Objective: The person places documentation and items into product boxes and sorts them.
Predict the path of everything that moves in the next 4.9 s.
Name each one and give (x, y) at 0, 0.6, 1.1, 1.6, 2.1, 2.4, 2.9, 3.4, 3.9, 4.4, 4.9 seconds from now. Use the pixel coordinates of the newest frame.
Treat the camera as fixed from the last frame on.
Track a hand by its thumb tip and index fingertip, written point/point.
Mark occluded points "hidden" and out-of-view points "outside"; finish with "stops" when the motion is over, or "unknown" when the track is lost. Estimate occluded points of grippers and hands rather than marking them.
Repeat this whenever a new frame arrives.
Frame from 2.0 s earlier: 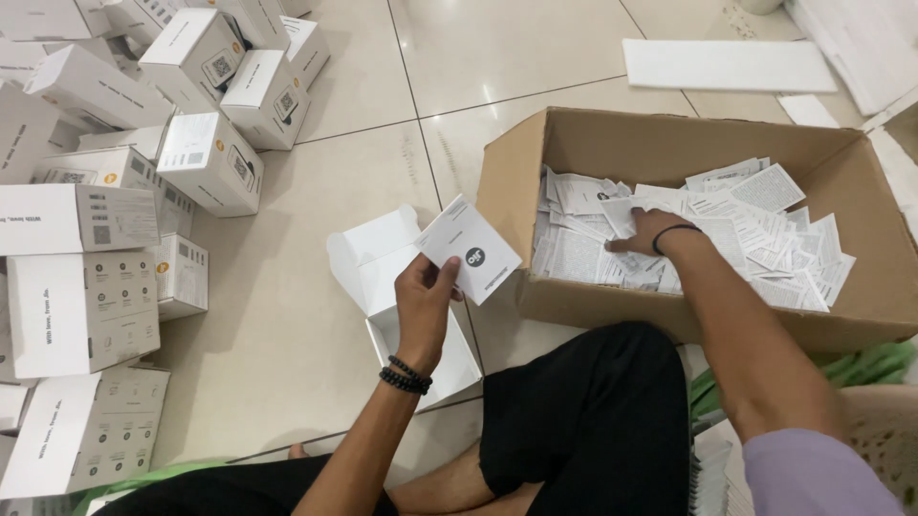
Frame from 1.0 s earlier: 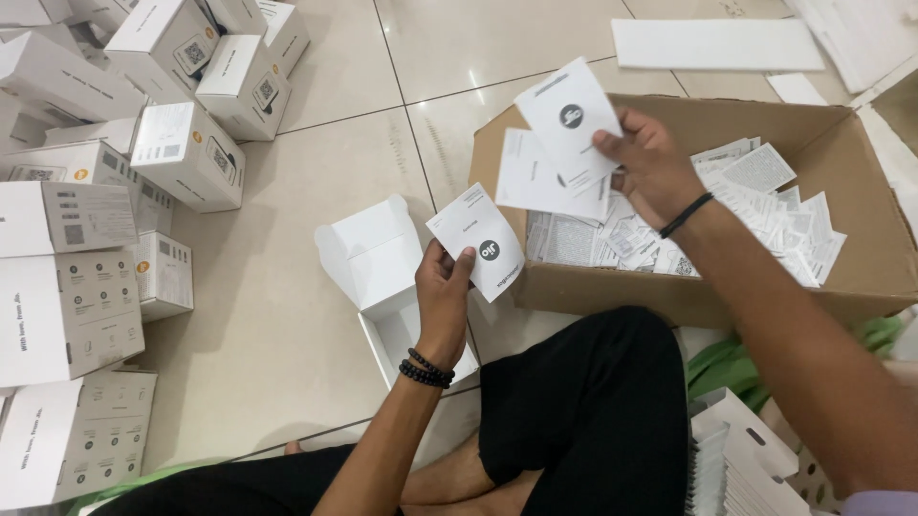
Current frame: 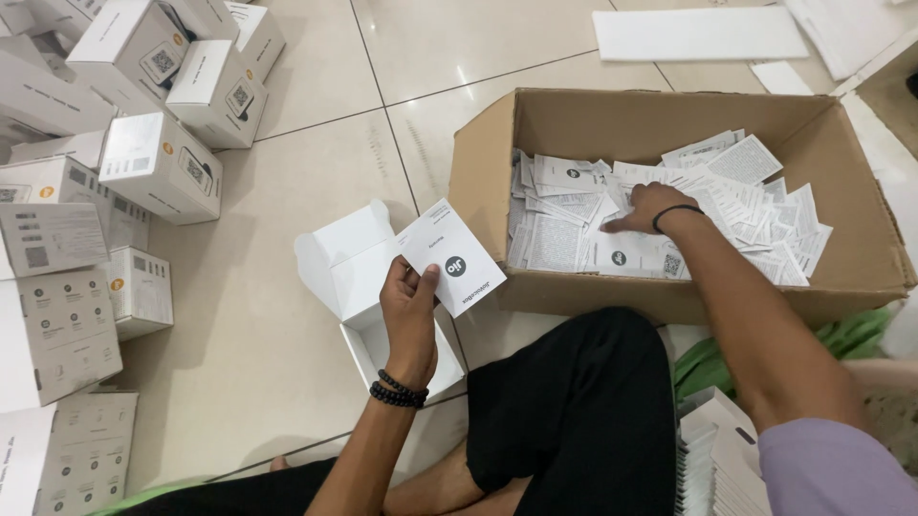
white product box: (373, 312) (373, 312) (373, 312) (348, 341) (363, 352) (372, 341) stops
white Jio leaflet: (449, 258) (447, 207) (410, 291) hidden hidden hidden hidden hidden hidden hidden hidden
white QR code card: (668, 262) (428, 229) (384, 268) (393, 364) stops
small white paper slip: hidden hidden hidden (618, 209) (383, 341) hidden hidden hidden hidden hidden hidden
folded white cardboard insert with round hole: hidden hidden hidden hidden hidden outside outside outside outside (54, 479) outside
left hand: (432, 264)/(431, 249) (422, 256)/(420, 232) (367, 281)/(360, 265) (359, 359)/(333, 310) (352, 376)/(328, 359) (284, 440)/(253, 413) outside outside outside (160, 399)/(119, 398) (402, 380)/(370, 332)
right hand: (609, 229)/(639, 217) (463, 281)/(436, 251) (561, 186)/(559, 171) (614, 221)/(623, 206) (387, 339)/(388, 321) (301, 430)/(303, 403) outside outside outside outside (786, 461)/(790, 438)

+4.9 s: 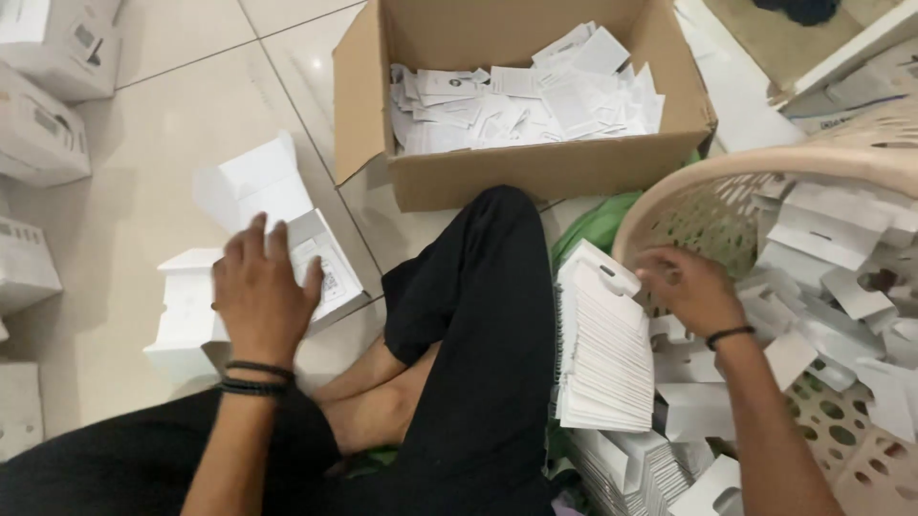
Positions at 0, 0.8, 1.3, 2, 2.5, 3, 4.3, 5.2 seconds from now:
white product box: (308, 251) (308, 251) (308, 251) (308, 251) (308, 251) (308, 251) (298, 264) (291, 262)
folded white cardboard insert with round hole: (189, 315) (189, 315) (189, 315) (188, 328) (104, 317) (199, 296) (195, 323) (195, 323)
white slotted cardboard insert: (602, 272) (616, 270) (634, 286) (300, 269) (278, 295) hidden hidden hidden
left hand: (317, 263)/(278, 225) (466, 287)/(454, 253) (541, 297)/(535, 269) (210, 334)/(152, 318) (187, 339)/(102, 306) (271, 306)/(221, 241) (200, 225)/(201, 242) (188, 256)/(221, 235)
right hand: (642, 273)/(647, 258) (628, 257)/(642, 239) (637, 277)/(643, 258) (277, 245)/(254, 231) (239, 270)/(232, 232) (304, 266)/(309, 213) (296, 189)/(309, 202) (294, 191)/(285, 197)

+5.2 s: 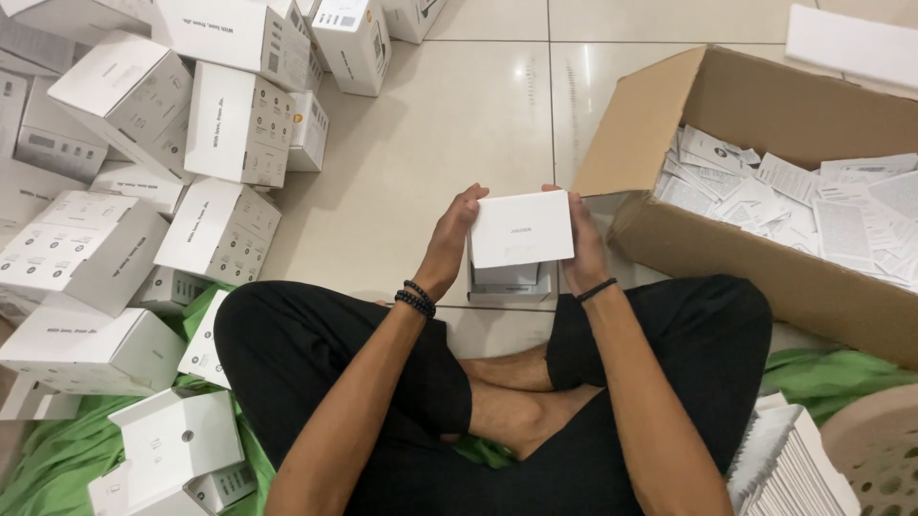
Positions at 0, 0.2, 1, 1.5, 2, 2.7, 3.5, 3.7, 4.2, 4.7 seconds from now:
white product box: (516, 244) (518, 245) (516, 217) (518, 224) (518, 229) (525, 235) (512, 219) outside stops
white product box: (240, 125) (240, 125) (240, 125) (240, 125) (240, 125) (240, 125) (240, 125) (240, 125) (251, 116) (441, 201)
left hand: (473, 202)/(482, 194) (471, 205)/(481, 193) (461, 211)/(465, 196) (449, 204)/(475, 202) (477, 213)/(474, 196) (487, 219)/(482, 198) (471, 241)/(477, 179) (389, 168)/(392, 149) (268, 160)/(184, 116) (414, 167)/(394, 149)
right hand: (577, 193)/(544, 189) (569, 212)/(551, 190) (583, 221)/(566, 197) (589, 218)/(565, 194) (579, 219)/(566, 197) (590, 211)/(576, 198) (539, 257)/(528, 217) (515, 243)/(511, 221) (449, 174)/(449, 139) (487, 124)/(468, 123)

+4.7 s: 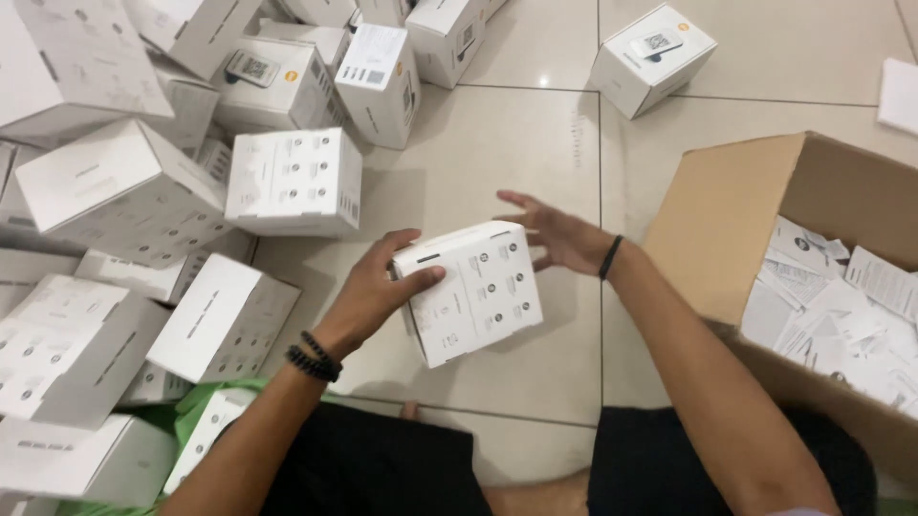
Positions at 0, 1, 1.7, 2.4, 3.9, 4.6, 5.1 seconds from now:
white product box: (468, 291) (566, 155) (560, 387) (585, 439) (545, 310) (531, 321) (531, 321)
white QR code card: hidden hidden hidden hidden hidden (597, 325) (537, 314)
white Jio leaflet: hidden hidden hidden hidden (798, 231) (697, 389) (618, 386)
left hand: (439, 273)/(416, 237) (492, 290)/(453, 228) (490, 339)/(495, 337) (580, 353)/(563, 354) (624, 412)/(606, 371) (606, 331)/(623, 325) (497, 346)/(514, 345)
right hand: (526, 213)/(501, 198) (617, 153)/(605, 163) (624, 349)/(603, 329) (575, 394)/(609, 312) (778, 248)/(778, 220) (696, 359)/(683, 356) (619, 342)/(614, 319)

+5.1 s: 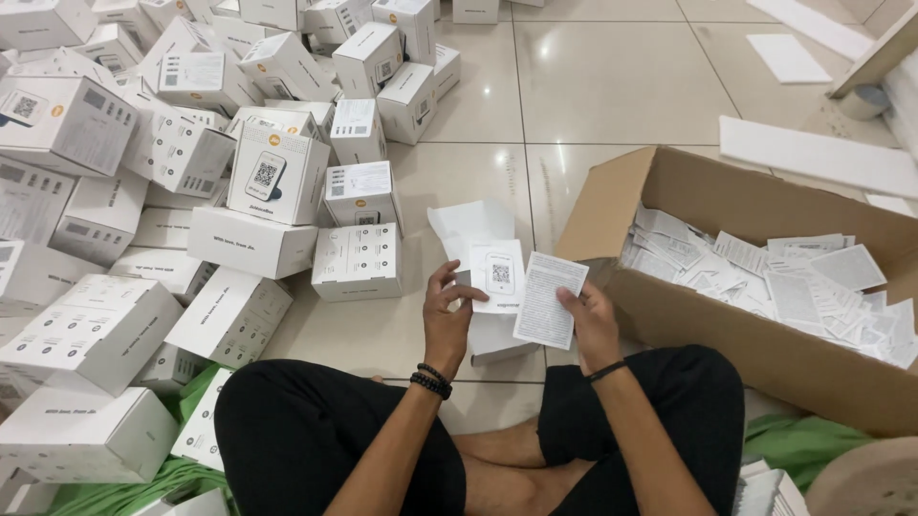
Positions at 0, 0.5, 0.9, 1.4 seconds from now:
white product box: (488, 308) (520, 290) (511, 274) (511, 274)
white Jio leaflet: (549, 301) (518, 304) stops
left hand: (469, 304)/(481, 298) (478, 313)/(486, 293) (531, 293)/(538, 282) (488, 311)/(494, 305)
right hand: (557, 294)/(553, 282) (551, 286)/(568, 259) (674, 214)/(680, 215) (674, 258)/(678, 250)

